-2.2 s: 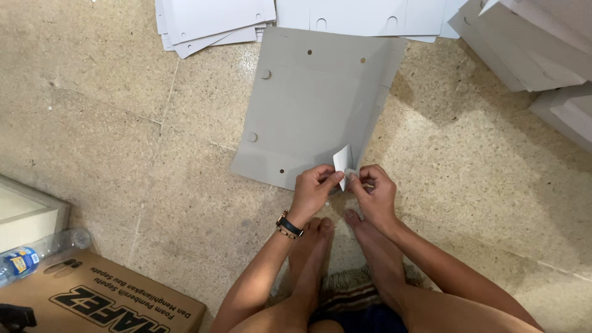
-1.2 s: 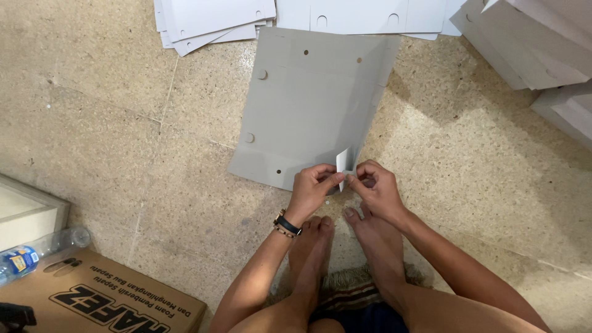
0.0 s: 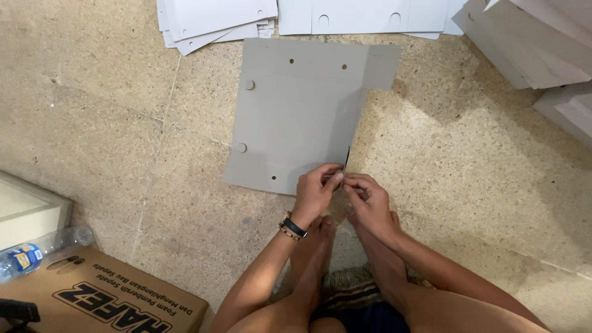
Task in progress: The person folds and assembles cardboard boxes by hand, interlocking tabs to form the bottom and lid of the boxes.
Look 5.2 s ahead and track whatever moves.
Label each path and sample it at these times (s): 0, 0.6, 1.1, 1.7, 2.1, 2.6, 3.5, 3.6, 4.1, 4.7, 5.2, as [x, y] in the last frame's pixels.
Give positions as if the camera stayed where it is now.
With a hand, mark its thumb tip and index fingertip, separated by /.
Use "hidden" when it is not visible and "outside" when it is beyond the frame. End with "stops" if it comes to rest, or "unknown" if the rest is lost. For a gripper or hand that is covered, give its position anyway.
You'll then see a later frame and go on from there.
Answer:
grey cardboard box bottom: [301, 117] [309, 127] [308, 134] [283, 147] [279, 148] [279, 148] [280, 148] [280, 147] [281, 149] [284, 151] [285, 152]
left hand: [341, 172]/[342, 165] [304, 207]/[314, 198] [341, 210]/[360, 193] [352, 171]/[352, 160] [332, 177]/[344, 161] [333, 178]/[345, 163] [334, 177]/[346, 163] [335, 177]/[346, 162] [337, 181]/[352, 160] [344, 186]/[360, 167] [344, 187]/[357, 168]
right hand: [346, 187]/[343, 178] [389, 160]/[394, 157] [398, 154]/[393, 159] [361, 158]/[364, 156] [352, 174]/[354, 177] [352, 174]/[354, 174] [353, 173]/[354, 174] [353, 174]/[354, 173] [352, 174]/[355, 173] [353, 177]/[354, 177] [359, 174]/[360, 177]

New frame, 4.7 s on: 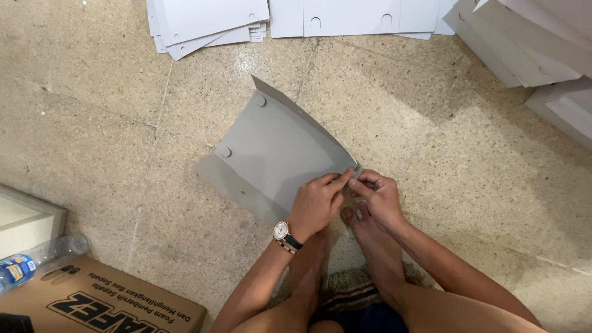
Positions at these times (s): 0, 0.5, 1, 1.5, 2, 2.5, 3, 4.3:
grey cardboard box bottom: [278, 155] [279, 156] [281, 155] [281, 156] [321, 134] [269, 154] [275, 159] [295, 154]
left hand: [339, 189]/[354, 169] [339, 190]/[351, 170] [354, 189]/[354, 171] [344, 183]/[351, 180] [286, 200]/[295, 195] [332, 201]/[330, 198] [335, 196]/[327, 199] [318, 209]/[322, 202]
right hand: [347, 180]/[349, 180] [354, 177]/[355, 179] [358, 180]/[356, 181] [367, 181]/[353, 179] [395, 157]/[411, 146] [356, 186]/[354, 185] [339, 203]/[336, 193] [343, 197]/[345, 201]

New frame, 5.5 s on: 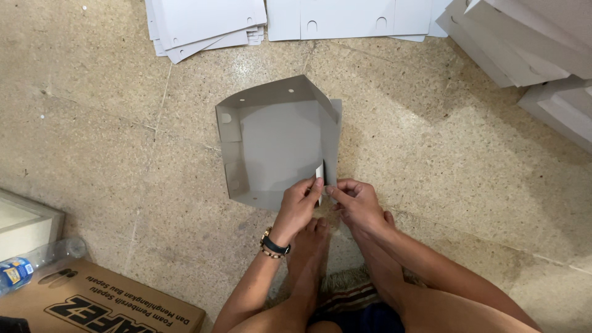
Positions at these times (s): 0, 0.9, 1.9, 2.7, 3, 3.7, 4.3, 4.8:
grey cardboard box bottom: [280, 146] [281, 148] [281, 151] [277, 153] [277, 156] [289, 170] [285, 168] [283, 170]
left hand: [319, 179]/[324, 184] [338, 190]/[332, 186] [331, 198]/[322, 172] [332, 197]/[326, 170] [331, 201]/[325, 176] [334, 215]/[314, 222] [323, 177]/[330, 159] [325, 184]/[336, 160]
right hand: [327, 186]/[330, 188] [332, 189]/[334, 192] [340, 179]/[340, 184] [336, 188]/[336, 184] [333, 187]/[326, 191] [345, 182]/[349, 173] [346, 182]/[346, 166] [342, 183]/[340, 165]

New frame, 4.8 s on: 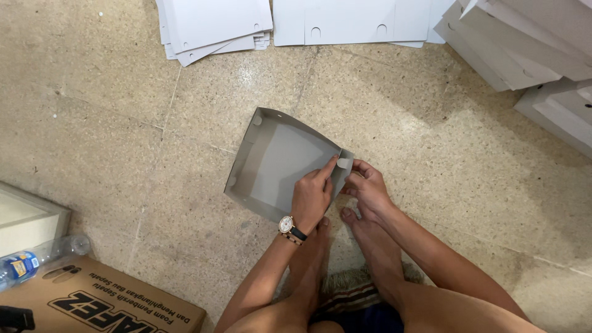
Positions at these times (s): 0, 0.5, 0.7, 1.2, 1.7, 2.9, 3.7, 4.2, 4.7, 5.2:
grey cardboard box bottom: [287, 166] [286, 167] [286, 167] [286, 167] [286, 165] [304, 149] [343, 185] [386, 180] [449, 155] [385, 129]
left hand: [327, 180]/[338, 156] [329, 180]/[338, 157] [329, 180]/[339, 156] [329, 180]/[339, 157] [332, 183]/[342, 159] [341, 189]/[354, 178] [353, 254]/[365, 250] [319, 253]/[307, 229] [336, 243]/[337, 229] [287, 223]/[286, 213]
right hand: [344, 180]/[341, 163] [342, 181]/[344, 163] [342, 180]/[345, 164] [341, 180]/[344, 164] [345, 180]/[346, 166] [360, 195]/[348, 186] [383, 211]/[383, 183] [440, 221]/[439, 183] [519, 224]/[500, 183] [432, 145]/[425, 142]

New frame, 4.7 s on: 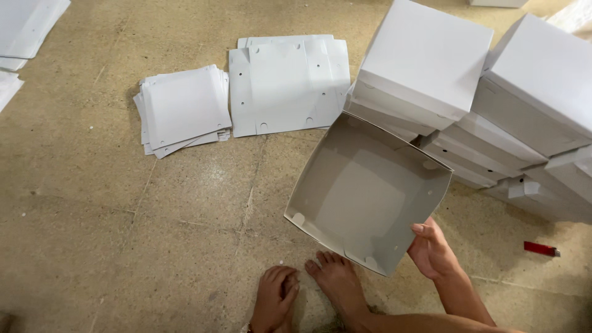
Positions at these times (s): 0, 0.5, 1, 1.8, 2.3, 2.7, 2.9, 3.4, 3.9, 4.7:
grey cardboard box bottom: [368, 194] [316, 183] [301, 157] stops
white and grey cardboard lid: [185, 106] [185, 106] [185, 106] [177, 93] [179, 91] [179, 91] [179, 91] [179, 89] [157, 64] [242, 265]
left hand: [297, 286]/[297, 273] [252, 279]/[251, 271] [217, 155]/[215, 143] [218, 130]/[212, 116] [218, 128]/[210, 118] [218, 125]/[211, 118] [218, 124]/[211, 119] [215, 119]/[209, 123] [165, 79]/[169, 83] [174, 278]/[176, 277]
right hand: [414, 226]/[399, 203] [350, 186]/[347, 186] [368, 181]/[376, 170] [363, 182]/[364, 176] [364, 189]/[367, 176] [365, 190]/[369, 177] [360, 187]/[365, 174] [362, 186]/[366, 175] [358, 185]/[368, 192] [360, 199]/[358, 205]

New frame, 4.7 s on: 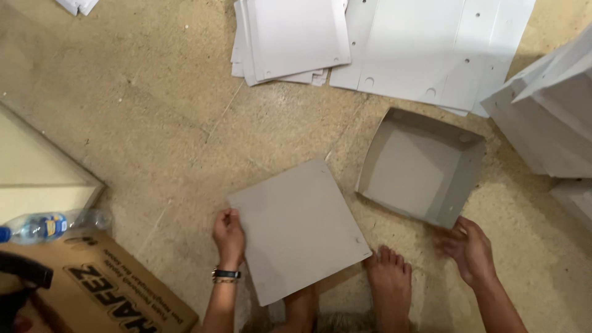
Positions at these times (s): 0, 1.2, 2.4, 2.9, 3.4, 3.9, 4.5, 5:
white and grey cardboard lid: [299, 230] [312, 249] [308, 212] [326, 208] [348, 237] [337, 223] [341, 240] [354, 285]
left hand: [233, 212]/[235, 211] [306, 239]/[286, 214] [270, 231]/[257, 219] [321, 256]/[323, 248] [322, 281]/[314, 250] [325, 266]/[339, 255] [344, 273]/[344, 269] [313, 220]/[313, 205]
right hand: [460, 218]/[453, 223] [344, 270]/[352, 238] [400, 232]/[393, 231] [362, 248]/[365, 235] [398, 231]/[395, 227] [388, 217]/[385, 204] [384, 225]/[378, 200] [382, 231]/[365, 218]

